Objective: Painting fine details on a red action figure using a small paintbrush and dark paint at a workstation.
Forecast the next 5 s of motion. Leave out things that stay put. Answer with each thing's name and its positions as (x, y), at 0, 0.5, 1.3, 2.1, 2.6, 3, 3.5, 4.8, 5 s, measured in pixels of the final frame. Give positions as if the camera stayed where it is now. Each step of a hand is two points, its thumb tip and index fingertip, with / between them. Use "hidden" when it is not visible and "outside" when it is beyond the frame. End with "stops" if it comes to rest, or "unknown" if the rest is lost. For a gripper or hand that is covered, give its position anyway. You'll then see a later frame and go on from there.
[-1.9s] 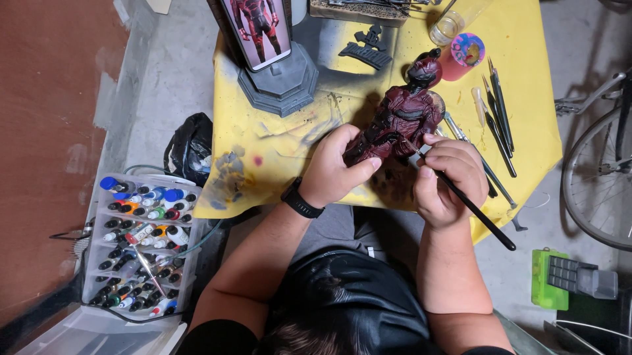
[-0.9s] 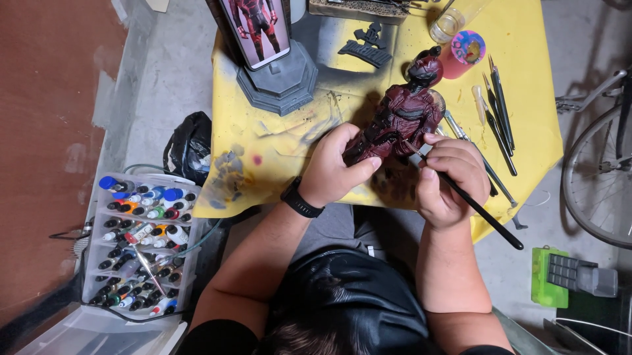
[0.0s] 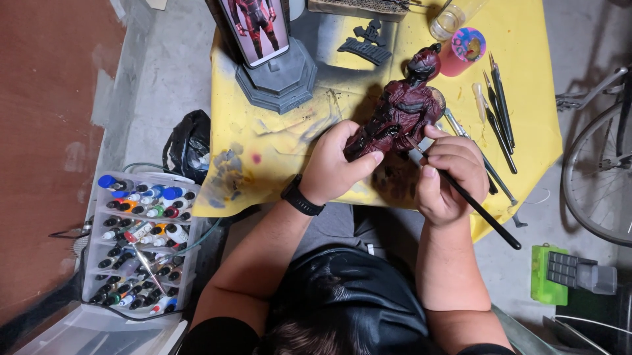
dark red action figure: (399, 112) (398, 113) (398, 112) (398, 110) (381, 103) (372, 111) (375, 120) stops
long black-handled fine paintbrush: (461, 190) (450, 190) (453, 190) (482, 197) (484, 142) (500, 178) (451, 174) (439, 174) (444, 176)
left hand: (376, 158)/(363, 144) (375, 154)/(363, 143) (375, 157)/(364, 145) (373, 152)/(362, 143) (368, 140)/(358, 138) (361, 141)/(355, 145) (354, 147)/(339, 150) stops
right hand: (426, 165)/(429, 159) (417, 161)/(420, 155) (419, 163)/(424, 157) (447, 168)/(450, 163) (458, 125)/(456, 123) (452, 151)/(452, 145) (412, 153)/(415, 147) (403, 153)/(405, 147) (403, 154)/(405, 150)

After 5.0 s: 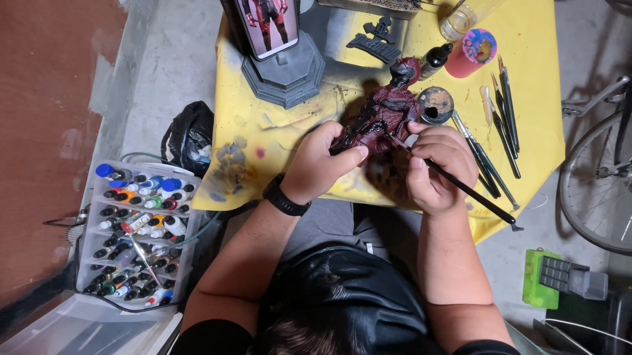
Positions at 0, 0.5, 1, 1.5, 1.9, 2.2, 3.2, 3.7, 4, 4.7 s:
long black-handled fine paintbrush: (452, 178) (452, 177) (448, 177) (450, 179) (451, 180) (449, 178) (517, 164) (493, 145) (495, 177) (449, 214)
left hand: (360, 150)/(345, 149) (360, 151)/(346, 150) (358, 149)/(345, 149) (359, 150)/(345, 150) (358, 150)/(345, 150) (358, 149)/(345, 149) (359, 146)/(345, 150) (358, 140)/(355, 143) (356, 140)/(355, 141) (364, 159)/(364, 134)
right hand: (412, 155)/(414, 151) (415, 154)/(416, 150) (413, 154)/(415, 149) (413, 154)/(415, 150) (413, 156)/(414, 152) (411, 155)/(412, 151) (483, 142)/(479, 144) (464, 126)/(464, 126) (453, 151)/(452, 147) (407, 186)/(407, 177)

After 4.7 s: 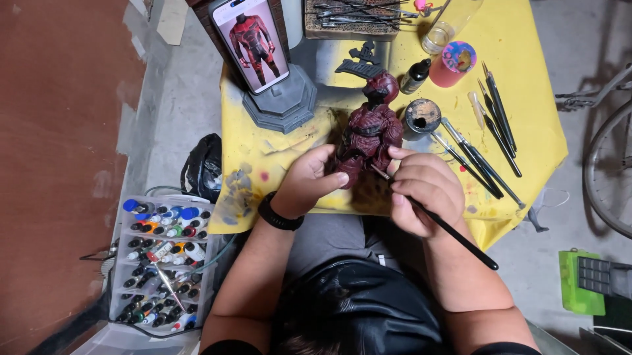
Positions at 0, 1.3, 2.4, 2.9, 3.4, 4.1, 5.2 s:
dark red action figure: (365, 138) (360, 128) (346, 135) stops
long black-handled fine paintbrush: (433, 217) (469, 200) (444, 191) (437, 195) stops
left hand: (355, 173)/(354, 150) (376, 162)/(354, 128) (374, 154)/(357, 133) (377, 155)/(352, 130) stops
right hand: (391, 194)/(392, 186) (435, 193)/(437, 183) (407, 179)/(411, 174) (396, 176)/(400, 171) stops

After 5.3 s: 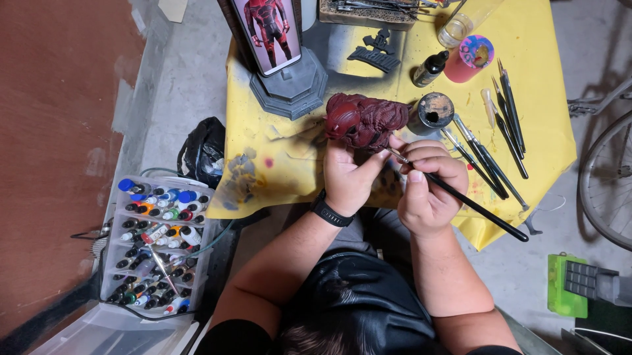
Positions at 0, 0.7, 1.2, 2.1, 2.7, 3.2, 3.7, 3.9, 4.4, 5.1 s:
dark red action figure: (362, 122) (363, 123) (363, 122) (363, 122) (363, 122) (363, 122) (359, 122) (349, 120) (345, 116) (338, 125)
long black-handled fine paintbrush: (455, 194) (457, 192) (458, 190) (458, 190) (459, 186) (459, 188) (489, 184) (503, 147) (498, 148) (433, 199)
left hand: (391, 148)/(368, 120) (391, 148)/(364, 119) (391, 151)/(366, 119) (389, 151)/(364, 120) (391, 151)/(366, 120) (390, 151)/(364, 119) (390, 151)/(365, 121) (386, 150)/(362, 122) (386, 149)/(361, 122) (381, 156)/(373, 144)
right hand: (413, 168)/(417, 165) (414, 167)/(418, 164) (419, 163)/(422, 162) (416, 165)/(420, 162) (422, 161)/(425, 159) (421, 162)/(424, 160) (450, 155)/(453, 153) (473, 131)/(474, 129) (467, 131)/(467, 129) (402, 173)/(403, 169)

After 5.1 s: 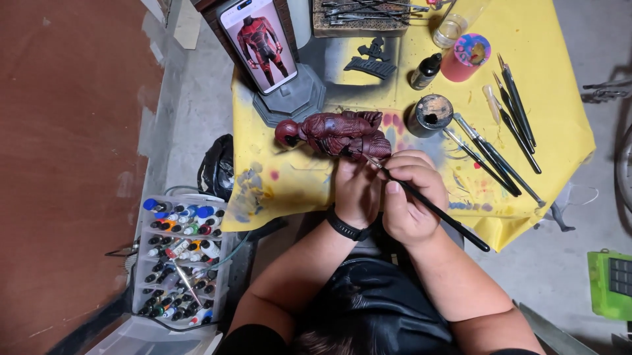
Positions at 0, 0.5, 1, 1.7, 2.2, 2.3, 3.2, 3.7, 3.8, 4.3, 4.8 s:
long black-handled fine paintbrush: (427, 202) (419, 196) (415, 193) (414, 192) (414, 193) (414, 193) (419, 191) stops
left hand: (382, 162)/(372, 150) (383, 153)/(384, 161) (385, 148)/(387, 163) (381, 149)/(382, 152) (382, 148)/(384, 155) (382, 149)/(384, 154) (383, 153)/(380, 152) (385, 154)/(381, 154) (385, 156)/(382, 151) (384, 158)/(384, 151) (382, 159)/(381, 146)
right hand: (394, 178)/(395, 174) (386, 173)/(389, 168) (382, 169)/(384, 166) (381, 167)/(383, 164) (379, 168)/(382, 165) (379, 169)/(381, 165) (386, 167)/(388, 163) stops

